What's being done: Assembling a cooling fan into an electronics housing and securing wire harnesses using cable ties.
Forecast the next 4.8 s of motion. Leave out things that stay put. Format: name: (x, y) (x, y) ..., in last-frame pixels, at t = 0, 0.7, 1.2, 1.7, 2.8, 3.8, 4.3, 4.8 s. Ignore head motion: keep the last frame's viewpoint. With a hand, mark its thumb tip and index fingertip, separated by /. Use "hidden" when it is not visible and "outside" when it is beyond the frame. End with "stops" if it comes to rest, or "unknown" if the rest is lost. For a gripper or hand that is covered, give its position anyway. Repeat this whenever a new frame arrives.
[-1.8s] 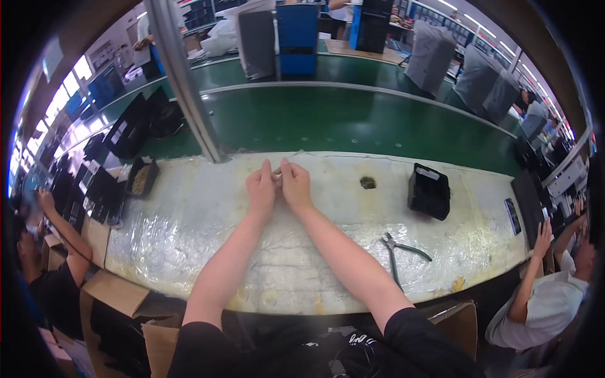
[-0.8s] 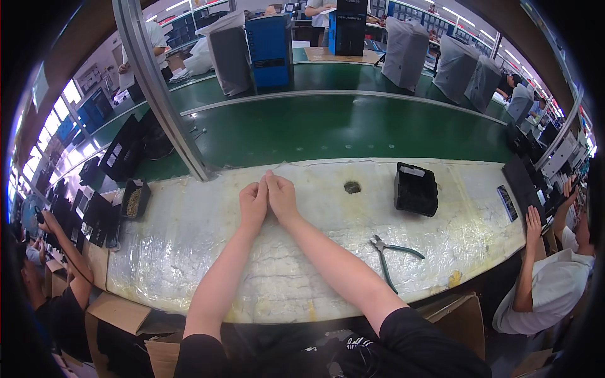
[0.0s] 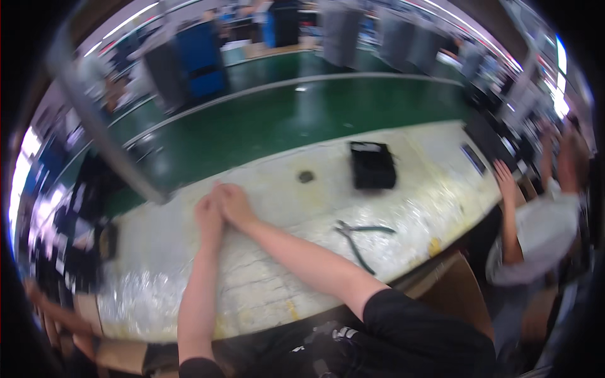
left hand: (214, 195)/(221, 199) (208, 186)/(221, 192) (209, 186)/(221, 194) (217, 191)/(223, 193) (223, 194)/(225, 179) (221, 199)/(227, 186) (211, 197)/(217, 186) (218, 192)/(223, 181)
right hand: (217, 184)/(215, 196) (213, 182)/(213, 197) (214, 182)/(213, 196) (218, 184)/(216, 193) (206, 209)/(211, 213) (194, 221)/(204, 212) (195, 220)/(205, 211) (204, 215)/(214, 200)

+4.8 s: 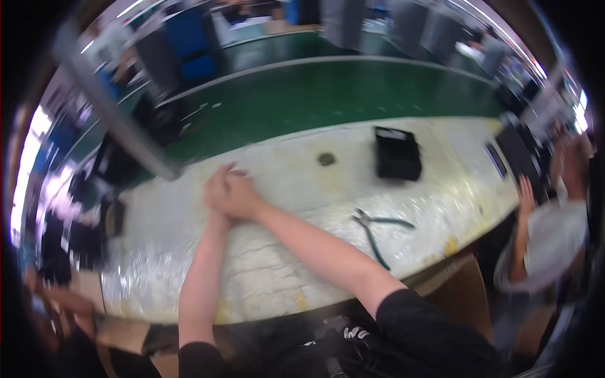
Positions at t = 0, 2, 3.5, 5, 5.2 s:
black cooling fan assembly with wires: (164, 123) (190, 119) (308, 284) (279, 246) (279, 245)
left hand: (223, 175)/(229, 163) (187, 140)/(187, 124) (254, 298)/(233, 289) (239, 266)/(234, 248) (239, 265)/(233, 248)
right hand: (207, 199)/(219, 183) (229, 109)/(249, 88) (349, 282)/(343, 207) (406, 160)/(402, 155) (407, 157)/(403, 152)

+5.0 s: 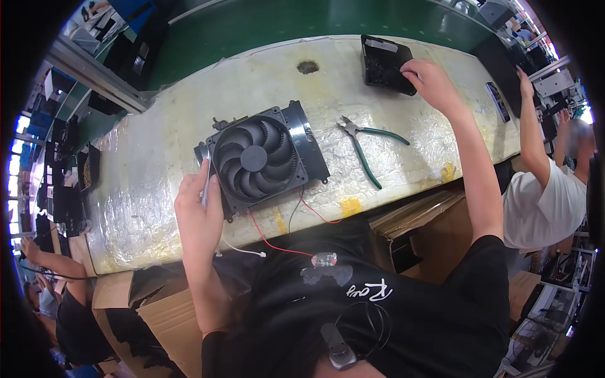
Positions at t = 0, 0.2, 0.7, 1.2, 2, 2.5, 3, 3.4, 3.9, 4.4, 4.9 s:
black cooling fan assembly with wires: (260, 158) (259, 158) (259, 156) (260, 158) (261, 159) (261, 158) (258, 159) (255, 163) (250, 163) (249, 167) (248, 168)
thin black cable tie: hidden hidden hidden hidden (417, 62) (412, 58) (384, 42) (320, 73) (216, 150) (207, 125) (208, 127)
left hand: (212, 182)/(207, 162) (213, 181)/(207, 162) (214, 182)/(207, 162) (216, 181)/(208, 161) (217, 180)/(209, 160) (220, 180)/(207, 157) (219, 178)/(197, 156) (231, 180)/(225, 167) (215, 174)/(220, 172) (217, 184)/(216, 167) (217, 184)/(216, 168)
right hand: (406, 75)/(402, 70) (408, 73)/(404, 66) (410, 69)/(406, 57) (401, 70)/(408, 70) (425, 67)/(435, 68) (414, 58)/(420, 61) (393, 49)/(395, 51) (246, 153)/(252, 150) (216, 158)/(216, 156) (205, 132)/(208, 127) (206, 133)/(209, 128)

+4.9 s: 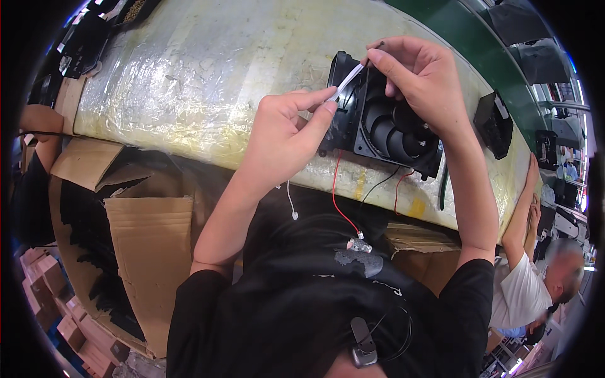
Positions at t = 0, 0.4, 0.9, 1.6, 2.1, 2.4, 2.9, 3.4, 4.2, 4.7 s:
left hand: (333, 106)/(337, 89) (333, 104)/(343, 100) (317, 121)/(338, 97) (321, 138)/(335, 124) (316, 155)/(334, 105) (318, 170)/(310, 119) (329, 160)/(314, 117) (312, 155)/(316, 118) (332, 113)/(340, 106) (355, 118)/(345, 97)
right hand: (372, 53)/(367, 49) (364, 72)/(357, 65) (359, 93)/(358, 87) (358, 99)/(362, 91) (358, 99)/(367, 92) (358, 102)/(364, 97) (356, 99)/(365, 95) (361, 100)/(359, 95) (360, 96)/(356, 91) (361, 95)/(358, 94)

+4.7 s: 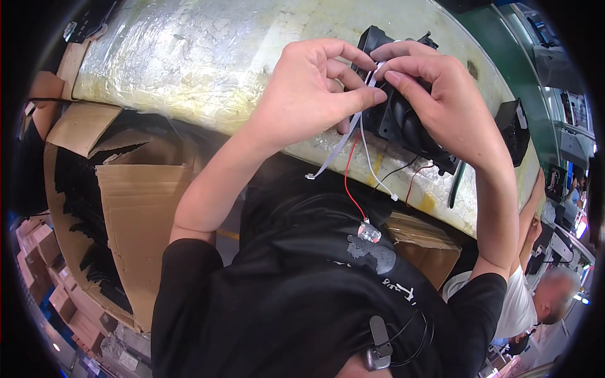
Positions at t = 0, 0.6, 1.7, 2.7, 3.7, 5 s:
black cooling fan assembly with wires: (408, 104) (411, 102) (414, 98) (414, 98) (414, 98) (498, 141)
green-handled cutting pliers: (456, 185) (456, 185) (456, 185) (413, 118) (495, 169) hidden
thin black cable tie: hidden (379, 71) (347, 81) (352, 60) hidden hidden
left hand: (383, 98)/(373, 73) (382, 92)/(377, 69) (350, 88)/(361, 81) (360, 77)/(356, 74) (218, 137)/(221, 140) outside/(497, 0)
right hand: (392, 74)/(387, 73) (395, 78)/(389, 77) (463, 164)/(486, 150) (449, 156)/(424, 95) (487, 169)/(498, 157) (487, 177)/(522, 164)

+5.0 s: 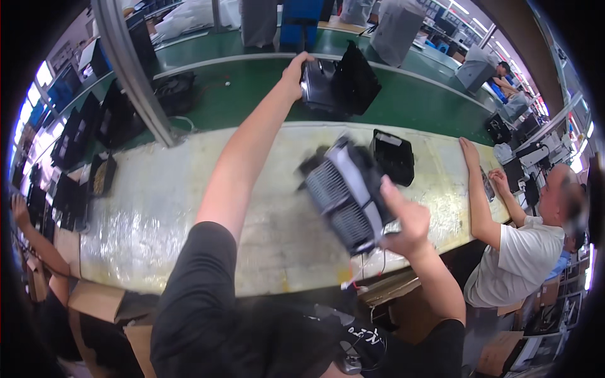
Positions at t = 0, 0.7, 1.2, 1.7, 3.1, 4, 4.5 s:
black cooling fan assembly with wires: (348, 197) (423, 228) (399, 240) (355, 260) (322, 235) (297, 196) (353, 85)
black plastic housing: (340, 83) (262, 217) (260, 218) (246, 209) (259, 215) (279, 177) (348, 85)
left hand: (307, 59)/(310, 65) (260, 270)/(218, 241) (206, 204)/(207, 199) (213, 239)/(197, 218) (201, 223)/(195, 214) (240, 226)/(243, 198) (333, 63)/(318, 56)
right hand: (365, 224)/(378, 191) (432, 245)/(412, 233) (406, 228)/(368, 253) (335, 194)/(304, 196) (354, 243)/(340, 233) (347, 149)/(327, 153) (381, 84)/(372, 84)

